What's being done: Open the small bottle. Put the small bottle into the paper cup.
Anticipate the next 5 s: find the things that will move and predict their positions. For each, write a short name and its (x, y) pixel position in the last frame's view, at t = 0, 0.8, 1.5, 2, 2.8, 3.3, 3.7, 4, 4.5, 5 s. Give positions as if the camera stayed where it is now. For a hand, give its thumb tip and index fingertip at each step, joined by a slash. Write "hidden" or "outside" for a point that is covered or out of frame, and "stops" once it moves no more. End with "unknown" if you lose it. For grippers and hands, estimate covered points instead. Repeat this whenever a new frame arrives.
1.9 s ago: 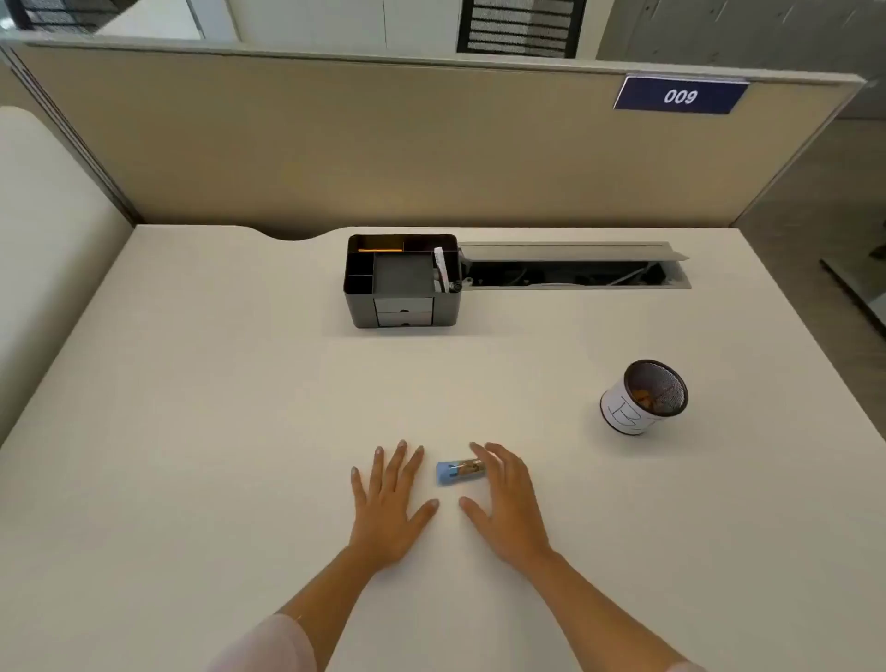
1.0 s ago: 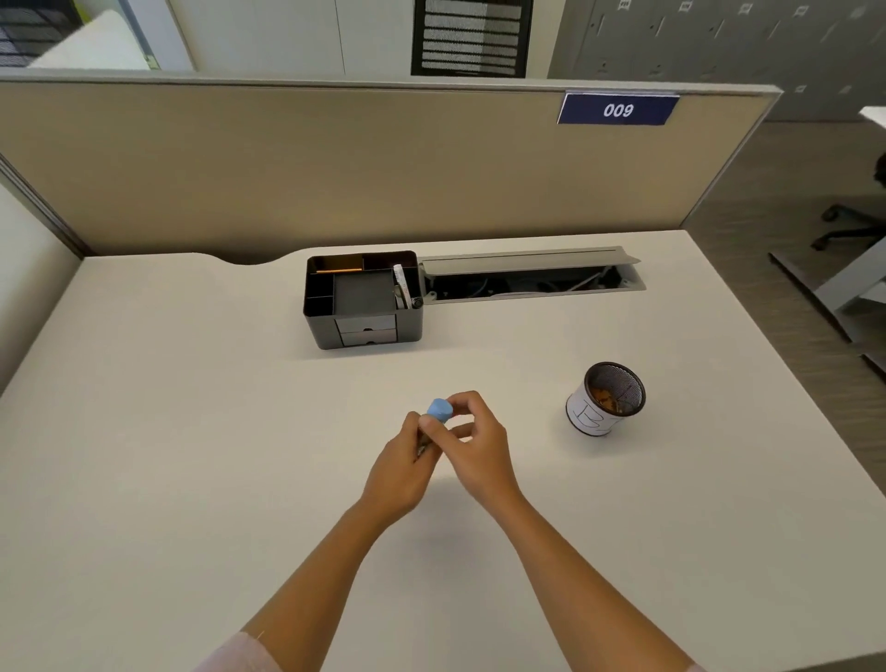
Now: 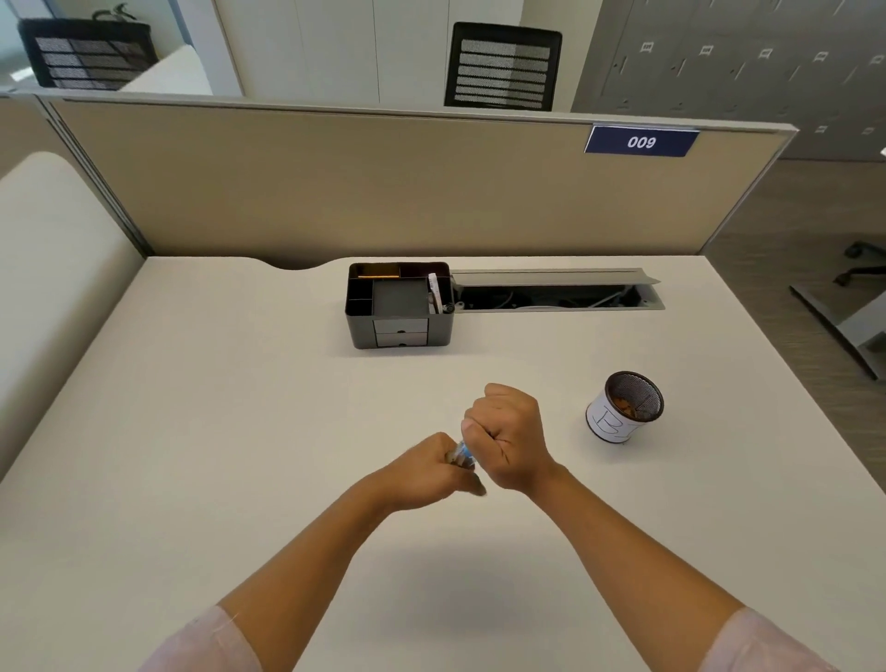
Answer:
small clear bottle: (455, 456) (417, 431) (414, 453) (434, 447) (634, 400) (657, 390) (632, 394) (631, 391) stops
blue bottle cap: (465, 452) (463, 431) (455, 483) (456, 491) stops
left hand: (482, 489)/(448, 479) (428, 446)/(413, 458) (428, 463)/(420, 468) (449, 455)/(453, 442) (534, 466)/(521, 404) (514, 467)/(497, 417) stops
right hand: (469, 405)/(485, 439) (451, 432)/(464, 425) (444, 494)/(456, 464) (460, 454)/(445, 463) (653, 400)/(636, 405) (653, 391)/(659, 378) (637, 398)/(636, 382) (636, 393)/(637, 378) (633, 396)/(634, 379) (642, 385)/(647, 372)

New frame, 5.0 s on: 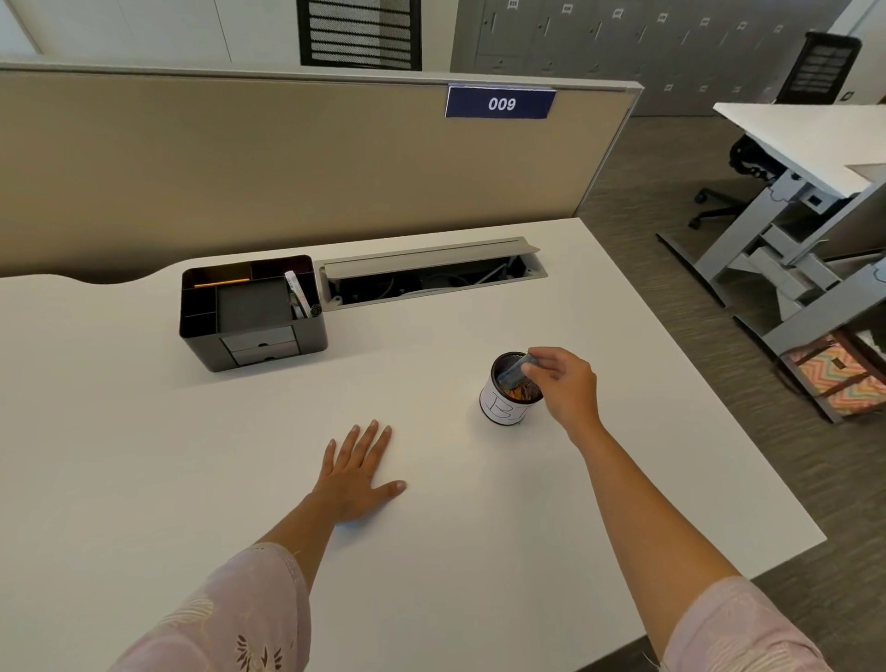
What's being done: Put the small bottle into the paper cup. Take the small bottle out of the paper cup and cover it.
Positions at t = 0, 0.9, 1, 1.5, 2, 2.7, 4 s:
small clear bottle: (518, 370) (503, 360) (489, 357) (384, 437) (384, 494) (361, 506) (314, 504)
blue bottle cap: (346, 521) (346, 521) (346, 521) (346, 521) (346, 521) hidden (284, 504)
left hand: (405, 480)/(386, 425) (392, 470)/(385, 426) (381, 460)/(383, 426) (309, 498)/(313, 473) (358, 535)/(344, 480) (316, 496)/(307, 504) (273, 489)/(282, 489)
right hand: (527, 366)/(531, 352) (517, 351)/(524, 339) (505, 350)/(513, 340) (399, 423)/(405, 412) (406, 485)/(410, 473) (383, 499)/(383, 494) (337, 510)/(331, 489)

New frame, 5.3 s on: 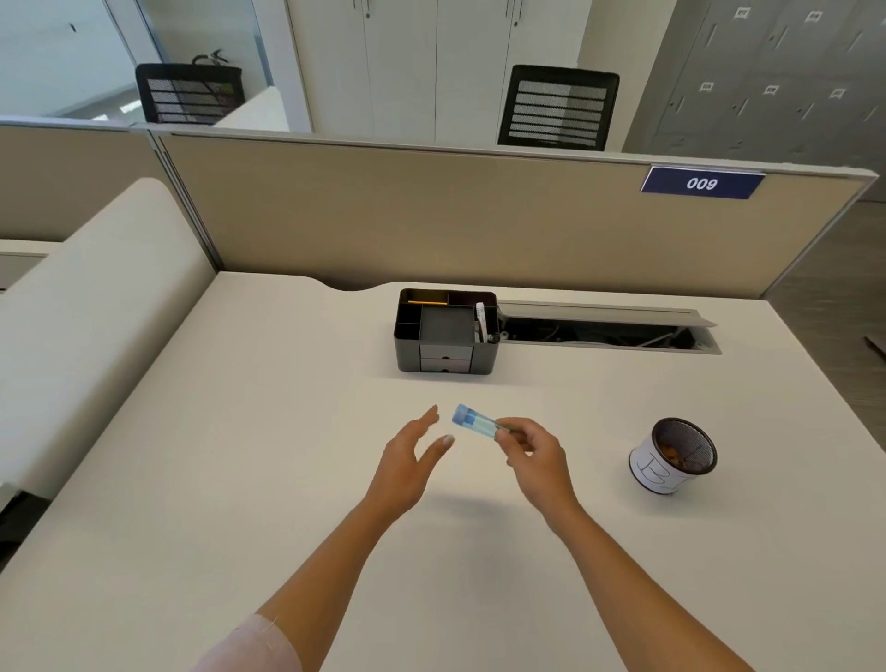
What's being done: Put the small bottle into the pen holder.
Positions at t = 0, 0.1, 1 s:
small clear bottle: (482, 424) (484, 399) (448, 333)
blue bottle cap: (462, 416) (465, 391) (432, 329)
left hand: (450, 435)/(438, 406) (449, 445)/(436, 406) (421, 461)/(417, 417)
right hand: (502, 432)/(495, 423) (502, 406)/(498, 399) (463, 331)/(462, 325)

